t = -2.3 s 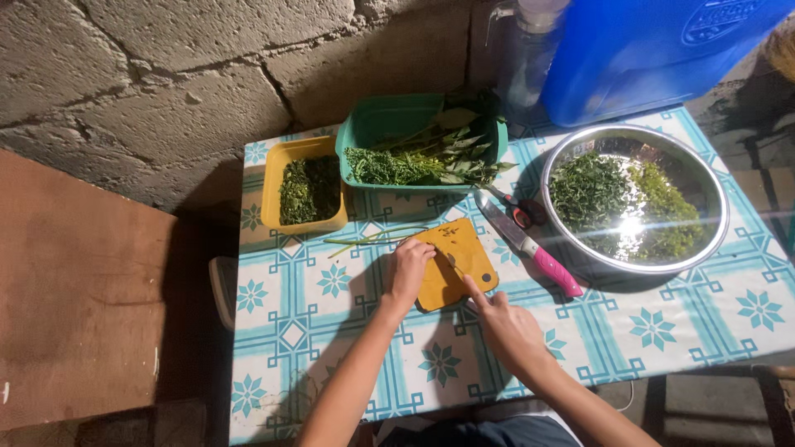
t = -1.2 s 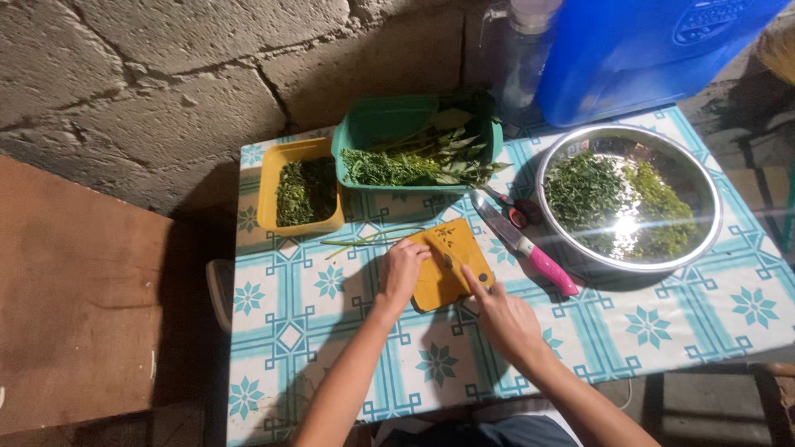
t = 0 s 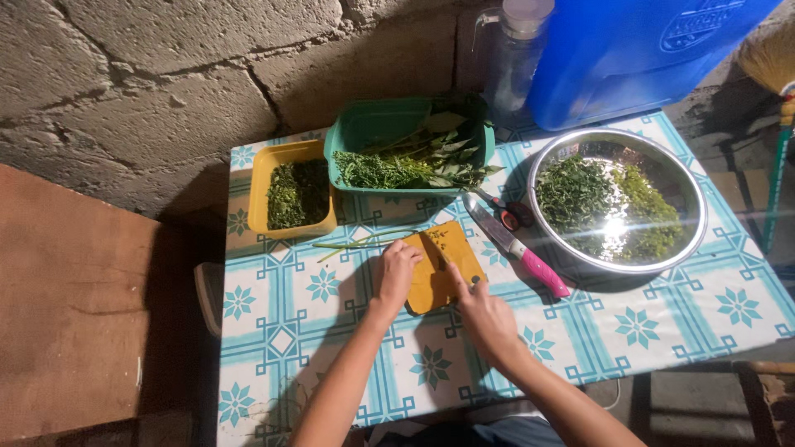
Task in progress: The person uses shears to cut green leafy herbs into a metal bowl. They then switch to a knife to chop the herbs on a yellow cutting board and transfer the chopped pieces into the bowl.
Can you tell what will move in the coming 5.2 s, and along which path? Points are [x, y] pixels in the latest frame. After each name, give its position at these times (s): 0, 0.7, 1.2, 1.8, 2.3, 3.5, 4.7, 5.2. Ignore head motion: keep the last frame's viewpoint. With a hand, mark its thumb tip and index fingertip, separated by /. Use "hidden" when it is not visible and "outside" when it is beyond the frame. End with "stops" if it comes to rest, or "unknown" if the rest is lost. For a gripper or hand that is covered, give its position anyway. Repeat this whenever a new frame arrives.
black-handled knife: [447, 263] [449, 261] [446, 276] [446, 277] [452, 289] [451, 267] [448, 269] [447, 278]
right hand: [474, 307]/[459, 262] [474, 300]/[459, 258] [470, 316]/[452, 271] [470, 318]/[452, 272] [479, 326]/[458, 278] [474, 310]/[460, 265] [470, 311]/[456, 265] [468, 322]/[451, 272]

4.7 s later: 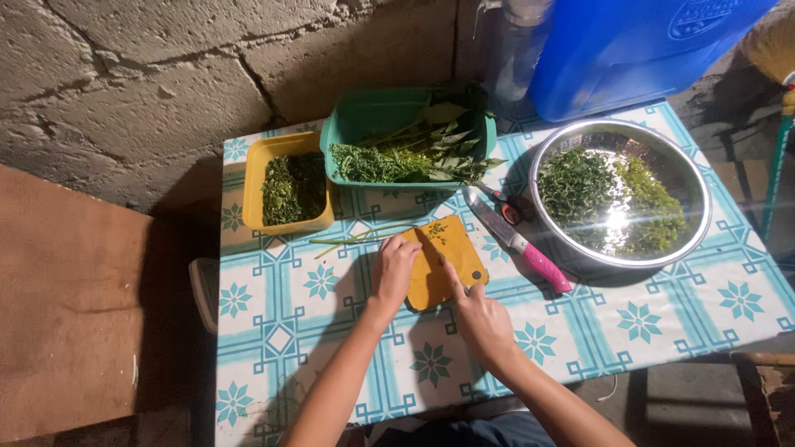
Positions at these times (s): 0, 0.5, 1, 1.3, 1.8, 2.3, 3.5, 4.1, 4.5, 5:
black-handled knife: [447, 266] [446, 275] [449, 279] [450, 276] [444, 273] [452, 286] [444, 271] [442, 272] [449, 280] [444, 271]
right hand: [470, 308]/[456, 262] [468, 319]/[451, 269] [473, 320]/[455, 272] [472, 314]/[455, 267] [468, 316]/[451, 270] [476, 324]/[456, 275] [468, 309]/[449, 266] [468, 318]/[450, 271] [468, 316]/[451, 269] [469, 311]/[451, 266]

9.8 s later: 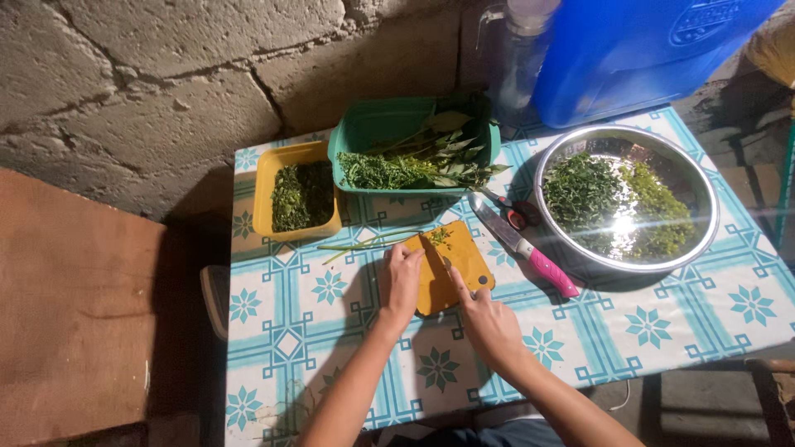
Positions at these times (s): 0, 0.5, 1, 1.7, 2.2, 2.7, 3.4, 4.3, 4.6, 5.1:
black-handled knife: [452, 271] [449, 281] [455, 288] [454, 290] [451, 274] [450, 285] [446, 281] [451, 288] [443, 280] [451, 287]
right hand: [473, 311]/[459, 267] [471, 324]/[453, 277] [477, 329]/[460, 282] [476, 331]/[458, 284] [472, 318]/[458, 272] [471, 323]/[452, 277] [470, 326]/[450, 277] [476, 329]/[457, 282] [467, 322]/[450, 278] [478, 330]/[457, 282]

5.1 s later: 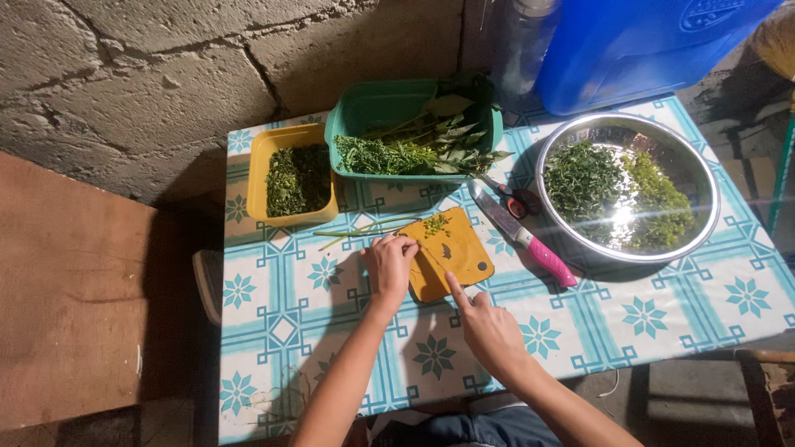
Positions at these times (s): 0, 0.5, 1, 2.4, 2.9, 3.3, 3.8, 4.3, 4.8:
black-handled knife: [448, 276] [453, 267] [450, 283] [459, 278] [504, 267] [506, 256] [519, 264] stops
pink-handled knife: [523, 236] [523, 236] [523, 236] [523, 236] [523, 236] [523, 236] [523, 237] [514, 253] [516, 264]
left hand: [416, 246]/[413, 245] [417, 247]/[415, 245] [416, 246]/[414, 248] [421, 239]/[420, 224] [448, 255]/[437, 228] [448, 240]/[435, 216] [446, 257]/[427, 218] [437, 254]/[424, 218] [439, 256]/[433, 219]
right hand: [475, 319]/[455, 271] [476, 311]/[459, 263] [472, 324]/[454, 276] [474, 305]/[461, 267] [528, 302]/[507, 271] [523, 288]/[511, 254] [528, 260]/[537, 228] [526, 268]/[519, 246] [524, 275]/[521, 254]

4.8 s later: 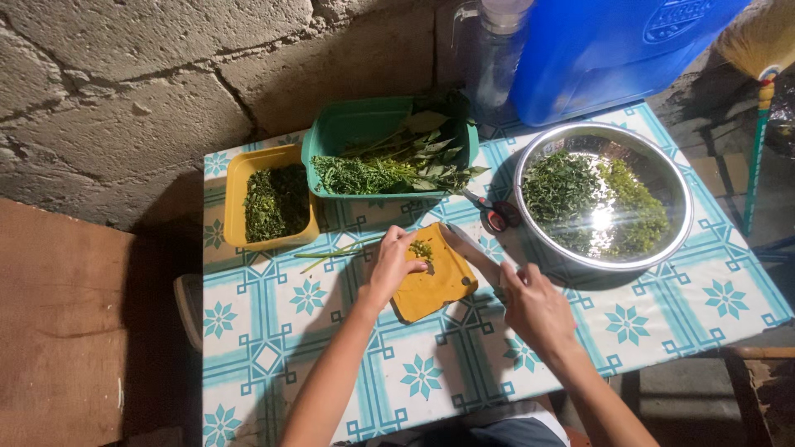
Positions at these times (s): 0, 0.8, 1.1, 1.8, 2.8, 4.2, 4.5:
pink-handled knife: [499, 277] [487, 291] [590, 272] [685, 234] [506, 276] [625, 258] [522, 251]
chopped green herb stem pieces: [421, 250] [437, 252] [544, 218] [644, 182] hidden hidden hidden
left hand: [425, 268]/[417, 231] [438, 255]/[439, 243] [538, 222]/[544, 211] [640, 172]/[627, 163] [410, 275]/[395, 244] [570, 178]/[571, 170] [422, 222]/[424, 215]
right hand: [508, 286]/[504, 264] [490, 306]/[487, 279] [600, 301]/[595, 263] [679, 247]/[689, 229] [516, 291]/[508, 266] [617, 286]/[632, 249] [530, 275]/[525, 247]

